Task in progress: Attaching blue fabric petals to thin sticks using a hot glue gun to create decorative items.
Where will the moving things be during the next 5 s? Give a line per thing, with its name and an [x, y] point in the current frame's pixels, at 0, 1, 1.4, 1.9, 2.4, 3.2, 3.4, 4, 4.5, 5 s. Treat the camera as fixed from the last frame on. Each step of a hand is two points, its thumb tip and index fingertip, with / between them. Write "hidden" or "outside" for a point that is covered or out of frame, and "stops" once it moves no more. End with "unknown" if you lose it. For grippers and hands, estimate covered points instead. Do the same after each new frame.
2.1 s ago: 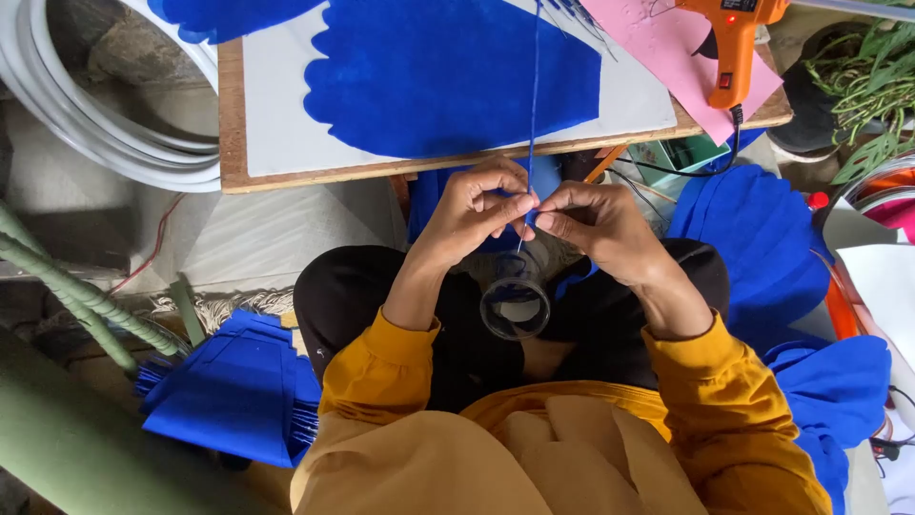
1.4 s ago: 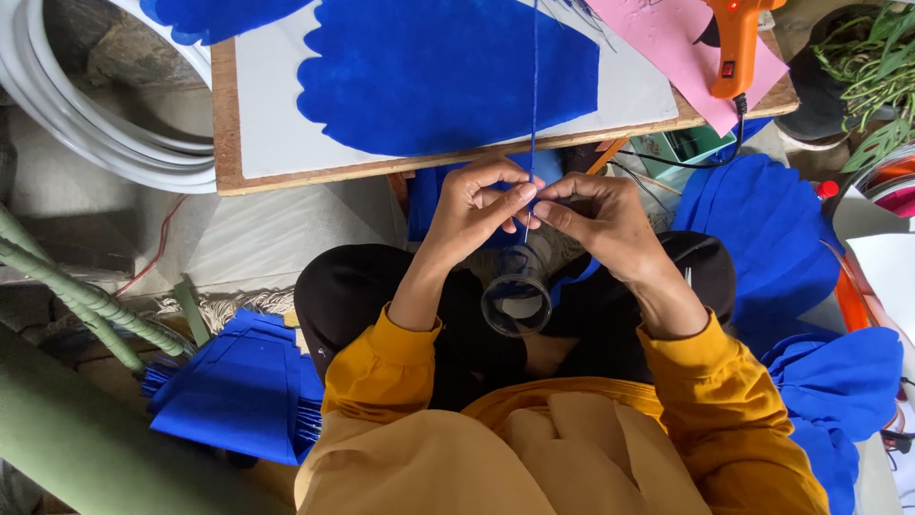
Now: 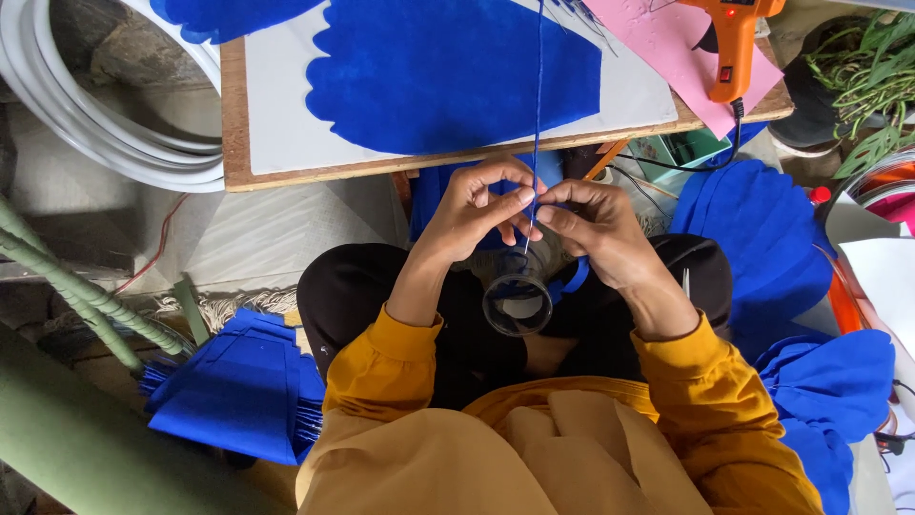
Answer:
thin blue-wrapped stick: [538, 107] [552, 101] [523, 99] [528, 94] [511, 97] [539, 100] [528, 98] [540, 96] [526, 97] [522, 98]
narrow blue fabric strip: [578, 278] [572, 271] [575, 270] [558, 269] [575, 269] [567, 267] [582, 273] [562, 213] [579, 272] [575, 270]
left hand: [528, 193]/[537, 189] [537, 187]/[547, 180] [529, 183]/[531, 179] [533, 178]/[529, 170] [529, 181]/[533, 183] [533, 185]/[537, 183] [527, 183]/[532, 182] [538, 175]/[530, 168] [534, 188]/[539, 184] [533, 179]/[535, 167]

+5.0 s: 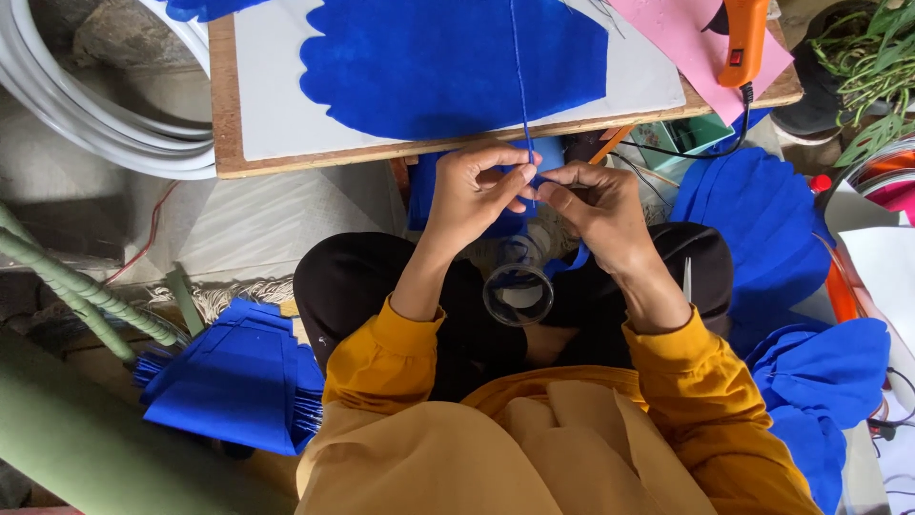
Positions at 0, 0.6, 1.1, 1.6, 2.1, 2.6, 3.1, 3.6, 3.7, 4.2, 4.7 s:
thin blue-wrapped stick: [520, 83] [532, 81] [539, 85] [532, 84] [523, 95] [551, 116] [587, 107] [619, 120] [629, 123] [669, 144] [613, 115]
narrow blue fabric strip: [575, 260] [562, 196] [579, 258] [586, 264] [525, 192] [542, 191] [580, 221] [597, 264] [600, 268] [631, 283] [595, 259]
black-handled scissors: [688, 283] [688, 283] [688, 283] [688, 283] [688, 283] [724, 307] [644, 312] [653, 299] [660, 301] [680, 317] [753, 286]
left hand: [533, 167]/[534, 155] [537, 158]/[535, 149] [534, 171]/[533, 162] [537, 172]/[535, 164] [536, 165]/[534, 162] [567, 172]/[565, 169] [603, 206]/[597, 197] [630, 236]/[627, 228] [639, 240]/[634, 232] [669, 267]/[662, 258] [635, 220]/[631, 210]
right hand: [543, 186]/[539, 182] [538, 180]/[539, 176] [553, 187]/[551, 190] [557, 188]/[559, 177] [765, 216]/[759, 203] [702, 352]/[709, 321] [611, 356]/[600, 306] [610, 338]/[619, 290] [615, 341]/[626, 294] [646, 359]/[653, 312] [706, 312]/[753, 296]

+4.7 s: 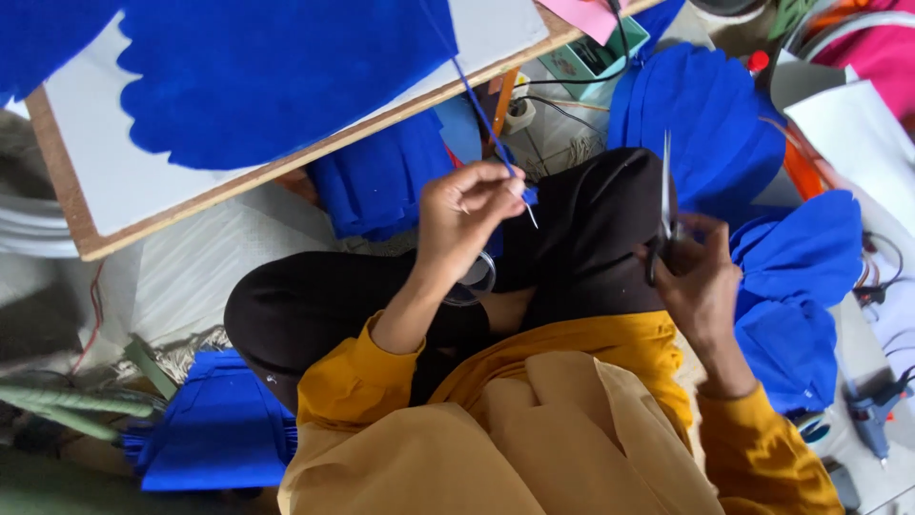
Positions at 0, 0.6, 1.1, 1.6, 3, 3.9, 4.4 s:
thin blue-wrapped stick: [463, 79] [250, 58] [231, 58] [236, 55] [271, 58] [279, 49] [284, 48]
narrow blue fabric strip: [527, 222] [476, 205] stops
black-handled scissors: [665, 217] [617, 288] stops
orange hot glue gun: outside outside outside [469, 127] [455, 165] [439, 175] [442, 176]
left hand: [517, 183]/[515, 172] [372, 148]/[365, 135] [353, 145]/[349, 139] [346, 145]/[339, 129] [368, 155]/[360, 138] [376, 154]/[366, 138] [380, 157]/[370, 139]
right hand: [635, 252]/[677, 224] [576, 1]/outside outside [519, 157]/[516, 146] [502, 187]/[516, 163] [491, 193]/[507, 159] [493, 192]/[511, 160]

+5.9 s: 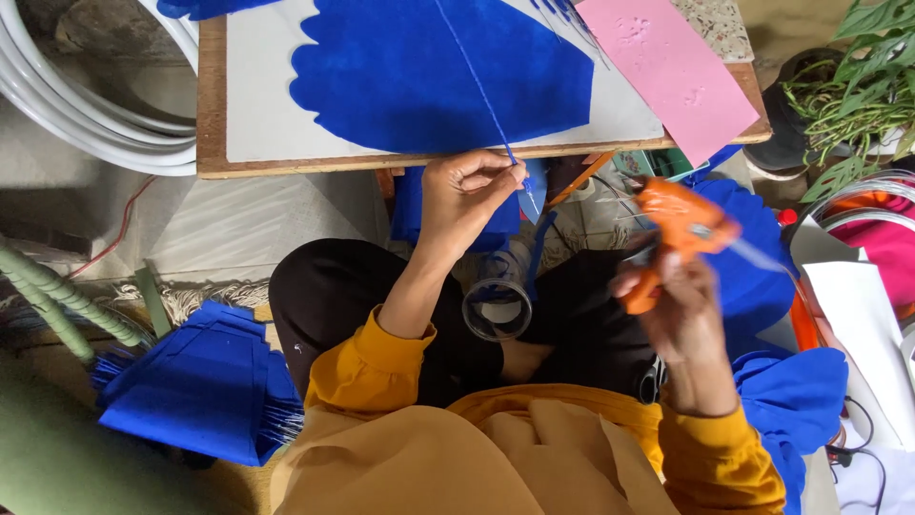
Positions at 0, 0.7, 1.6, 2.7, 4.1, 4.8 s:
thin blue-wrapped stick: [470, 66] [413, 58] [434, 70] [484, 81] [338, 83] [368, 68]
orange hot glue gun: [681, 229] [727, 50] [715, 40] stops
left hand: [525, 171]/[520, 162] [493, 169]/[485, 158] [525, 182]/[521, 178] [538, 195]/[533, 193] [485, 145]/[487, 147] [522, 172]/[523, 174]
right hand: [673, 254]/[654, 239] [706, 80]/[725, 65] [548, 196]/[542, 191] [552, 201]/[549, 210] [494, 259]/[488, 243] [535, 181]/[533, 180]

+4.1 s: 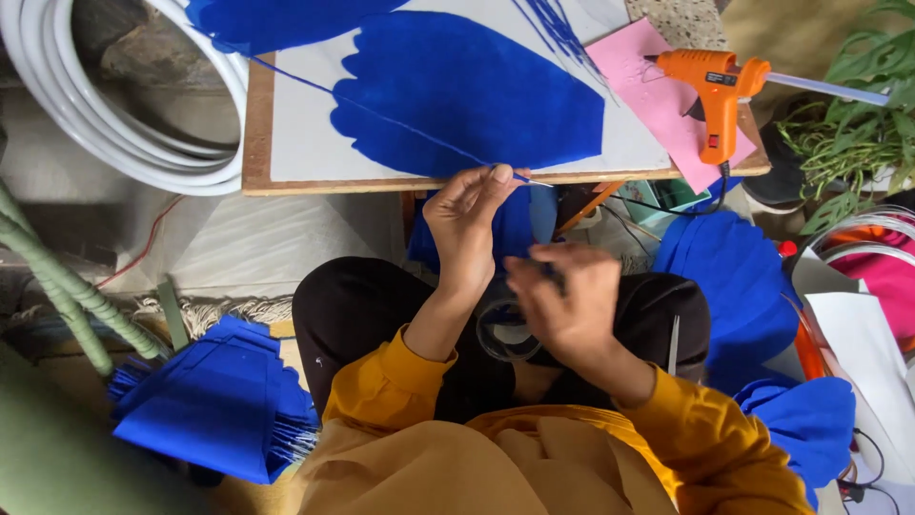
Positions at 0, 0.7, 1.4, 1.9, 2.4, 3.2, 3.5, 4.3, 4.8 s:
thin blue-wrapped stick: [380, 114] [409, 102] [362, 155] [391, 182] [383, 183] [407, 186] [407, 176] [400, 156] [394, 146]
left hand: [510, 170]/[510, 173] [543, 195]/[544, 197] [536, 196]/[533, 187] [521, 186]/[514, 179] [549, 207]/[549, 195] [555, 218]/[549, 212] [550, 213]/[544, 209] [545, 207]/[546, 194] [563, 214]/[568, 202]
right hand: [516, 275]/[510, 261] [556, 203]/[555, 202] [556, 189]/[554, 203] [589, 249]/[622, 207] [611, 218]/[623, 233] [561, 222]/[580, 214] [557, 229]/[572, 207] [640, 199]/[619, 228] [572, 218]/[574, 215]

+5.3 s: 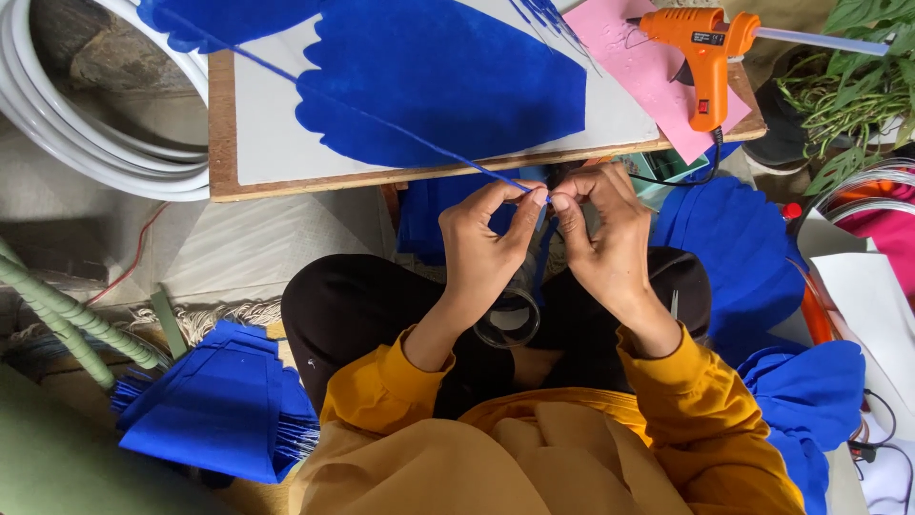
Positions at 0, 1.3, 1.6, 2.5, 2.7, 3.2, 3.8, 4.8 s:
thin blue-wrapped stick: [369, 117] [294, 169] [293, 192] [301, 201] [300, 204] [302, 213] [343, 161] [402, 115]
orange hot glue gun: [705, 43] [665, 195] [620, 226] [619, 229] [622, 230] [614, 230] [806, 64] [693, 39]
left hand: [538, 191]/[544, 190] [474, 167]/[476, 162] [478, 167]/[485, 165] [494, 171]/[499, 164] [493, 170]/[498, 164] [491, 170]/[495, 165] [474, 165]/[482, 161] [526, 201]/[534, 199]
right hand: [554, 191]/[554, 196] [644, 219]/[651, 180] [588, 242]/[592, 260] [593, 245]/[605, 252] [595, 245]/[609, 248] [593, 243]/[612, 240] [769, 98]/[766, 67] [571, 208]/[552, 214]

